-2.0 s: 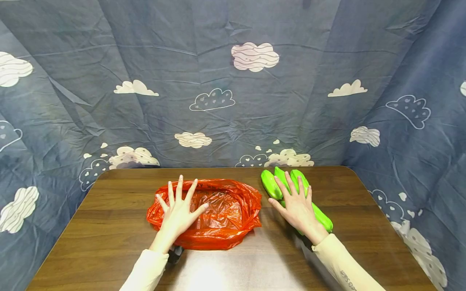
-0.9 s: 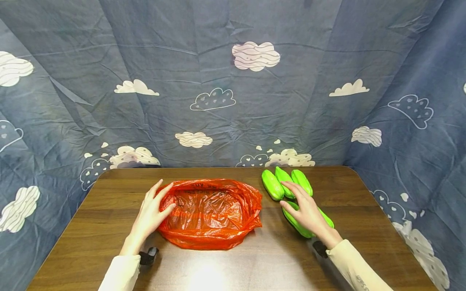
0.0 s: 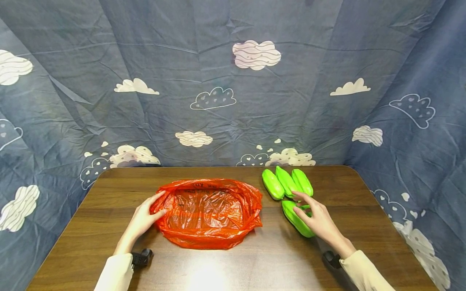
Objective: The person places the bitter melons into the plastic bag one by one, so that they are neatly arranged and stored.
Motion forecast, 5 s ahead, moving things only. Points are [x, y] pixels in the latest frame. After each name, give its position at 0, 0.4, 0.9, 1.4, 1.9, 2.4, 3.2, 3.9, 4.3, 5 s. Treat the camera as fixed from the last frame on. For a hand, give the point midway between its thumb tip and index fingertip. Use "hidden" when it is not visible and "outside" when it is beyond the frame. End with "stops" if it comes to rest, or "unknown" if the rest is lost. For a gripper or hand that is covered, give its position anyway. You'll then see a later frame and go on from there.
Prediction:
green bitter melon: [297, 219] [297, 219] [296, 218] [291, 218] [291, 216] [287, 209] [273, 202] [251, 199] [237, 201] [217, 207]
right hand: [298, 199] [303, 202] [300, 208] [296, 210] [297, 208] [294, 202] [280, 195] [258, 193] [244, 195] [224, 200]

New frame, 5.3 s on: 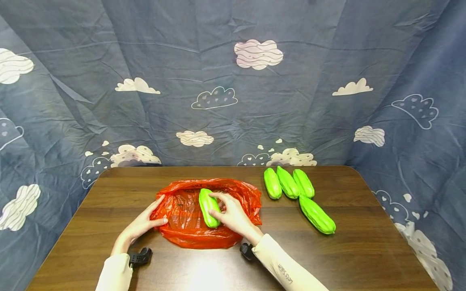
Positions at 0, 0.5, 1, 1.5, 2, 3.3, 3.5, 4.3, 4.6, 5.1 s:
green bitter melon: [209, 208] [196, 208] [183, 208] [174, 210] stops
right hand: [216, 202] [203, 202] [191, 202] [184, 206] [191, 203] [248, 186] [257, 185] [294, 187] [307, 189] [317, 195]

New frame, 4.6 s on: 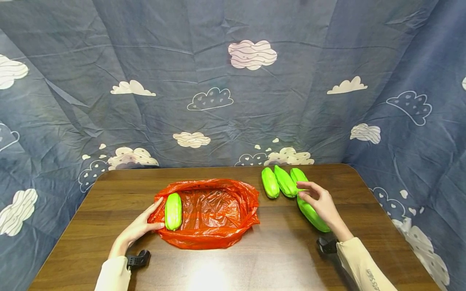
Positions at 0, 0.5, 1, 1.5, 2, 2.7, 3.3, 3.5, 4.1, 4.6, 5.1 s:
green bitter melon: [312, 214] [312, 214] [315, 214] [313, 215] [310, 214] [295, 209] [278, 203] [274, 202] [262, 198] [261, 193] [246, 196]
right hand: [304, 188] [315, 193] [315, 201] [312, 205] [309, 203] [298, 197] [283, 192] [279, 191] [268, 189] [267, 185] [252, 189]

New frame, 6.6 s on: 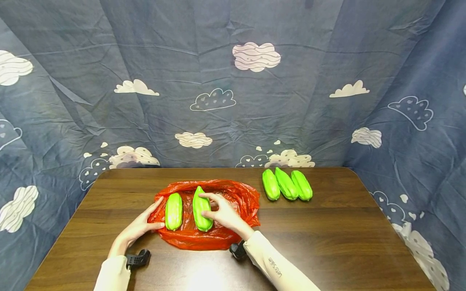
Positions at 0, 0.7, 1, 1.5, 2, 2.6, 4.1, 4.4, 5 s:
green bitter melon: [202, 209] [193, 210] [189, 212] stops
right hand: [208, 203] [199, 204] [199, 207] [200, 206] [213, 200] [240, 189] [278, 180] [277, 184] [276, 183]

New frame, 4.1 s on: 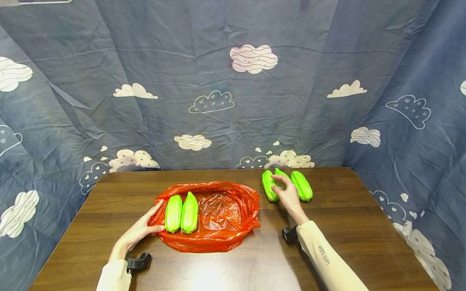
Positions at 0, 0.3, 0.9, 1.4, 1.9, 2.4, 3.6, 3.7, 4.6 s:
green bitter melon: [270, 186] [268, 188] [267, 191] [267, 191] [267, 192] [269, 190] [260, 188] [259, 188] [239, 196]
right hand: [278, 181] [277, 184] [276, 184] [273, 185] [274, 186] [276, 185] [268, 182] [266, 183] [246, 191]

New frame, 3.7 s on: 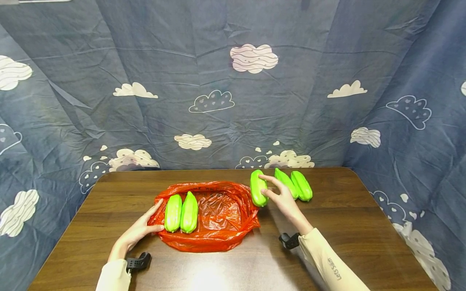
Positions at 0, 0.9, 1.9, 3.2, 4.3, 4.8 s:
green bitter melon: [258, 188] [238, 196] [217, 203] [206, 213] stops
right hand: [266, 182] [246, 191] [225, 199] [212, 210] [228, 201] [240, 194]

